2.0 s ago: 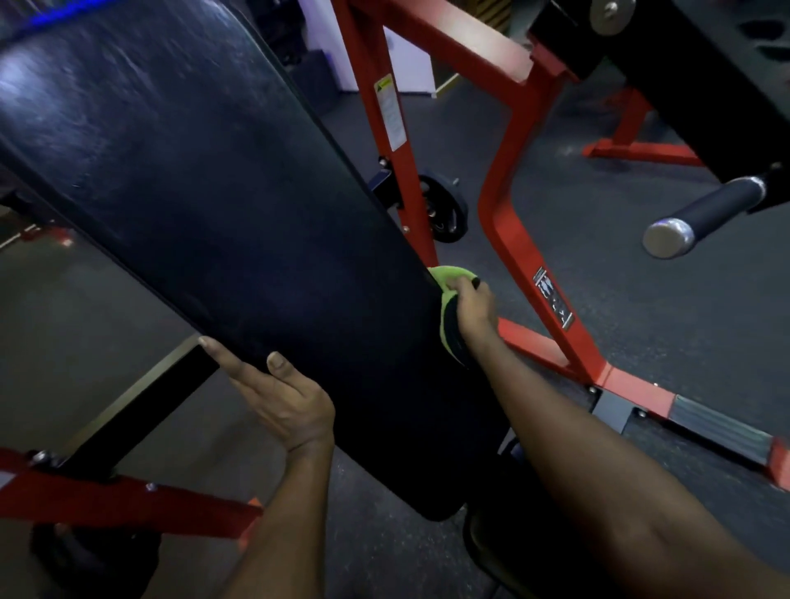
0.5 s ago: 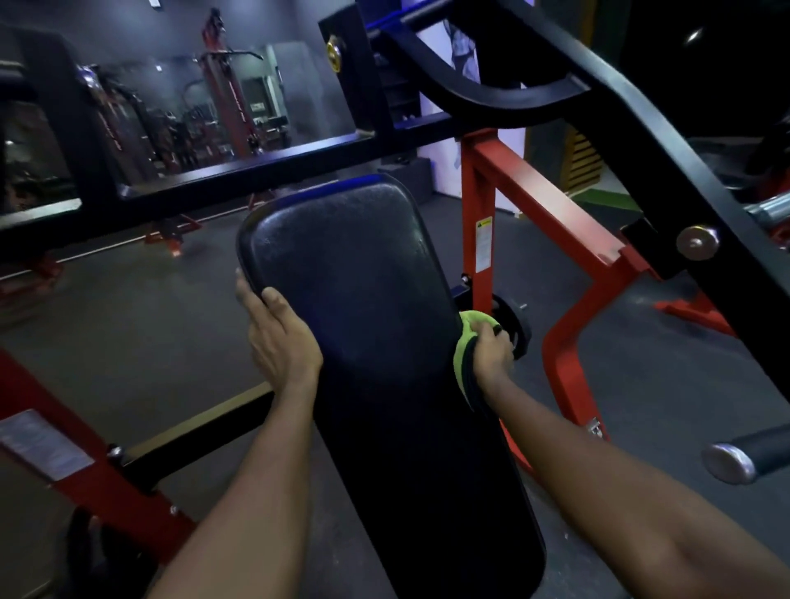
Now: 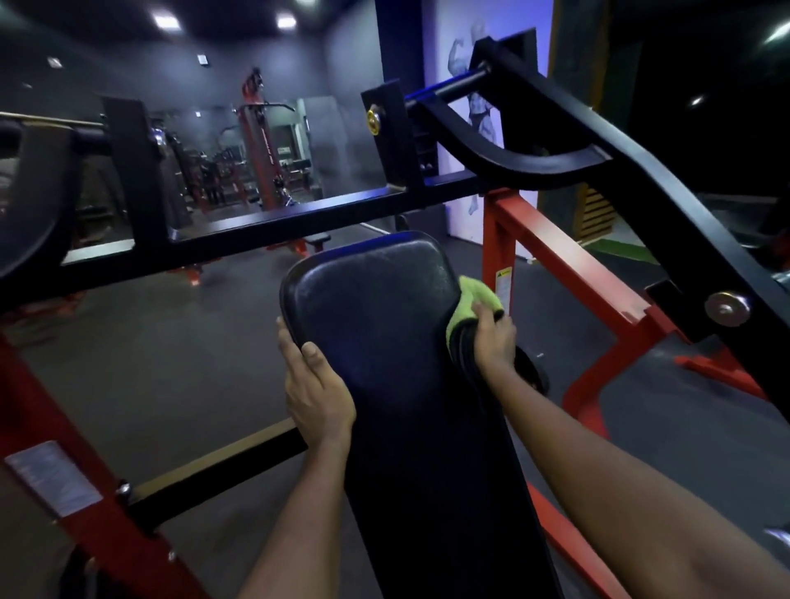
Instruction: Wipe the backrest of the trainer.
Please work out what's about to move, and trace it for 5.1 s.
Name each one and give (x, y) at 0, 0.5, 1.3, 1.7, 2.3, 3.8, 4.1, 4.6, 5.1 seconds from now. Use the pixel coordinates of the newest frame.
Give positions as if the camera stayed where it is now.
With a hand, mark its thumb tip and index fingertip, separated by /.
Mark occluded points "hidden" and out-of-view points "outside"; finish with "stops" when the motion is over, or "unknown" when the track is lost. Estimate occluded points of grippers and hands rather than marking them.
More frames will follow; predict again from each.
green microfiber cloth with dark trim: (469, 315) (390, 224) (333, 240) (272, 293) (314, 297) (329, 384) (329, 377) (364, 495) (366, 503)
left hand: (303, 343)/(277, 319) (300, 343)/(278, 315) (181, 363)/(216, 332) (168, 317)/(197, 288) (306, 297)/(266, 286) (319, 364)/(288, 344) (327, 331)/(275, 323) (341, 445)/(322, 431) (347, 457)/(329, 451)
right hand: (480, 303)/(482, 317) (366, 227)/(373, 228) (282, 234)/(305, 246) (264, 311)/(235, 280) (451, 263)/(458, 266) (451, 270)/(447, 282) (459, 290)/(460, 289) (467, 332)/(468, 329) (489, 388)/(483, 389)

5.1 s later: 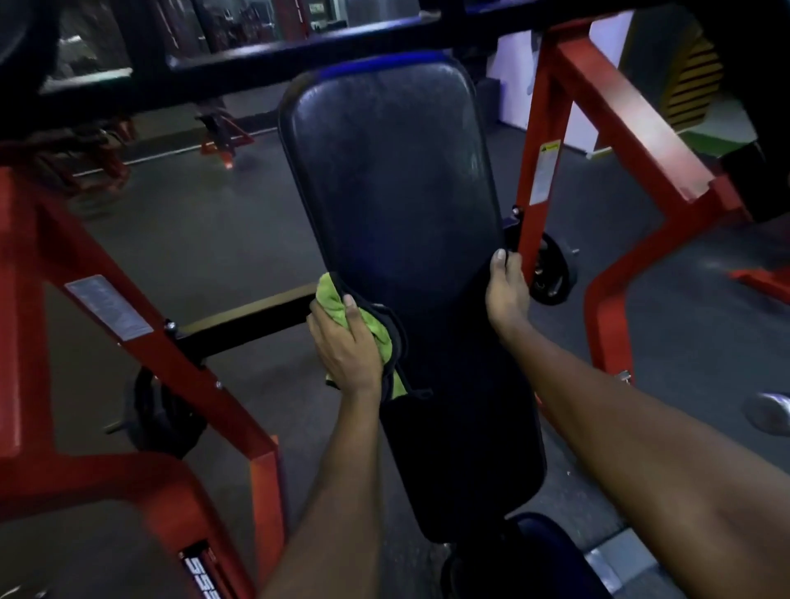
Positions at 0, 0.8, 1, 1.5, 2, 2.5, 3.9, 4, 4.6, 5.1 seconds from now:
green microfiber cloth with dark trim: (364, 340) (410, 473) (407, 462) (419, 536) (497, 561) outside (617, 458) (608, 454) (633, 443) (596, 469)
left hand: (347, 296)/(332, 294) (403, 445)/(382, 440) (397, 435)/(369, 431) (414, 529)/(395, 521) (459, 560)/(479, 493) outside/(622, 478) (347, 370)/(369, 324) (390, 372)/(378, 323) (329, 355)/(372, 396) (312, 341)/(323, 343)
right hand: (502, 250)/(496, 256) (522, 344)/(514, 331) (530, 394)/(525, 384) (517, 466)/(518, 446) (556, 490)/(521, 472) (676, 474)/(691, 473) outside outside outside outside

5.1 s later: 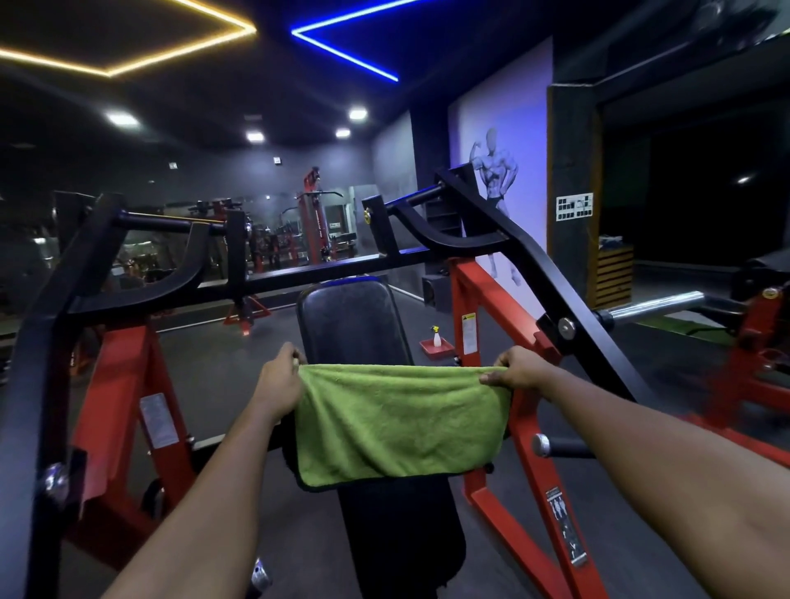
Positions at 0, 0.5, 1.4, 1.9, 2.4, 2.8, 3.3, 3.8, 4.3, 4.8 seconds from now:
green microfiber cloth with dark trim: (399, 422) (415, 398) (320, 460) outside hidden outside outside outside outside outside
left hand: (299, 363)/(302, 365) (316, 377)/(308, 380) (261, 412)/(280, 388) outside unknown
right hand: (477, 379)/(500, 385) (495, 343)/(515, 346) (319, 424)/(308, 403) outside outside outside outside outside outside outside

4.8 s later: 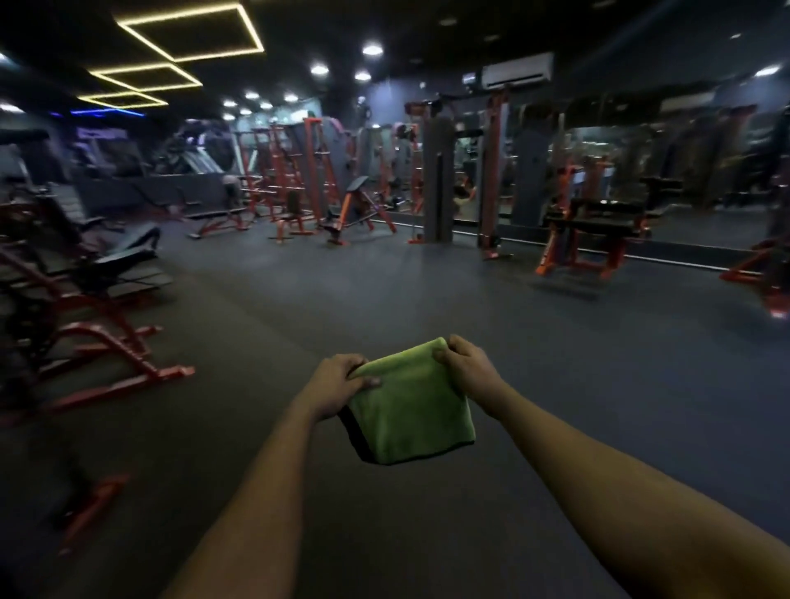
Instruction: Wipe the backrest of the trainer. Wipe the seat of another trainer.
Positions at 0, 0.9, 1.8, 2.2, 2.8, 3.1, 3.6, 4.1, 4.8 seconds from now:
green microfiber cloth with dark trim: (411, 403) (330, 260) (265, 232) (237, 225) (186, 225) (163, 231) (128, 224) (133, 247) (133, 248)
left hand: (381, 384)/(369, 384) (309, 251)/(305, 253) (252, 225)/(249, 226) (225, 219)/(223, 221) (175, 219)/(172, 222) (157, 224)/(150, 228) (132, 226)/(129, 227) (146, 243)/(136, 241) (146, 245)/(142, 241)
right hand: (438, 353)/(443, 363) (339, 236)/(343, 241) (270, 217)/(273, 221) (240, 211)/(243, 215) (188, 214)/(192, 217) (166, 221)/(169, 225) (149, 233)/(147, 235) (151, 248)/(147, 247) (154, 250)/(148, 250)

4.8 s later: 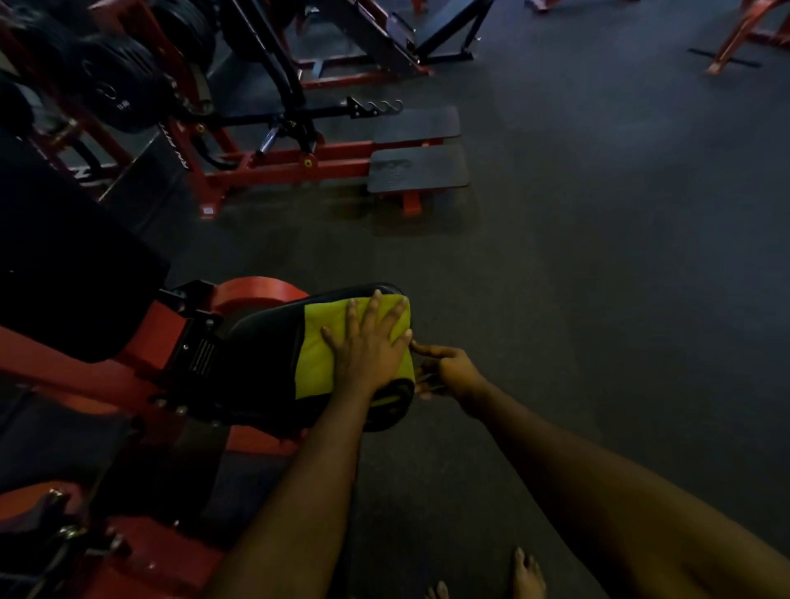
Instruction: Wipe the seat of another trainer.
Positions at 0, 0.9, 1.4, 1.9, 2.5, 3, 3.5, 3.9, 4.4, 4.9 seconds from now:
green microfiber cloth with dark trim: (353, 346) (359, 367) (339, 355) (347, 313) (344, 308) (346, 310) (334, 321) (322, 349) (324, 344) (331, 396)
left hand: (409, 333)/(401, 298) (408, 355)/(394, 317) (386, 356)/(381, 316) (397, 296)/(392, 275) (387, 291)/(384, 272) (392, 300)/(391, 281) (376, 306)/(372, 280) (368, 341)/(366, 310) (370, 323)/(356, 294) (370, 357)/(348, 334)
right hand: (431, 370)/(410, 347) (426, 356)/(413, 357) (412, 342)/(411, 326) (411, 334)/(407, 326) (410, 315)/(412, 312) (412, 313)/(412, 307) (414, 312)/(409, 310) (413, 311)/(409, 307) (412, 308)/(411, 298) (410, 312)/(412, 299)

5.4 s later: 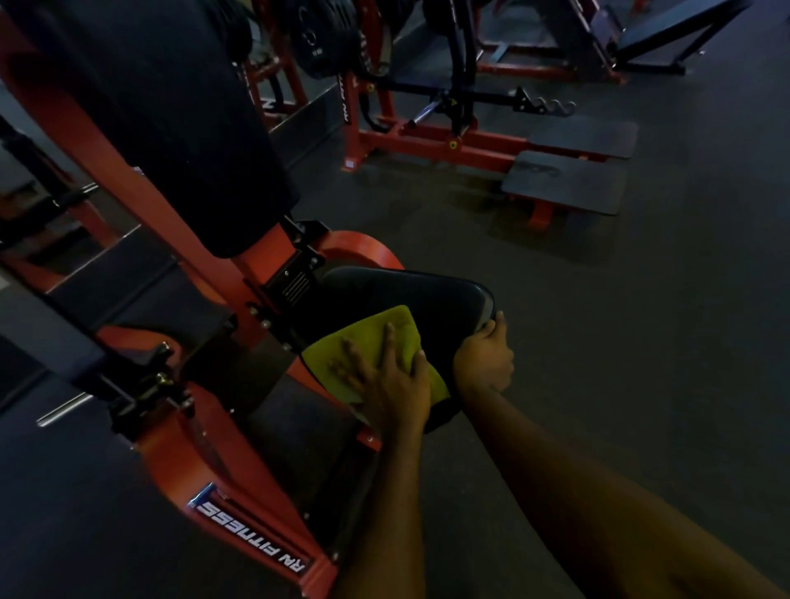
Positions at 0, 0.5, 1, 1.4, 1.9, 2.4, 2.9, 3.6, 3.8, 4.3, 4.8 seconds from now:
green microfiber cloth with dark trim: (374, 362) (361, 364) (322, 330) (324, 321) (349, 303) (376, 293) (401, 293) (350, 288) (341, 294) (333, 341) (355, 360)
left hand: (423, 352)/(391, 327) (405, 349)/(378, 325) (359, 311)/(344, 289) (364, 308)/(353, 283) (387, 306)/(390, 277) (418, 293)/(419, 268) (446, 299)/(455, 272) (386, 274)/(383, 258) (376, 280)/(372, 263) (373, 332)/(360, 307) (391, 348)/(380, 321)
right hand: (494, 321)/(504, 312) (489, 324)/(507, 318) (486, 321)/(505, 318) (484, 319)/(502, 319) (482, 318)/(490, 319) (485, 320)/(494, 319) (488, 321)/(495, 320) (486, 319)/(487, 320) (488, 321)/(488, 322) (487, 323)/(492, 323) (488, 320)/(504, 317)

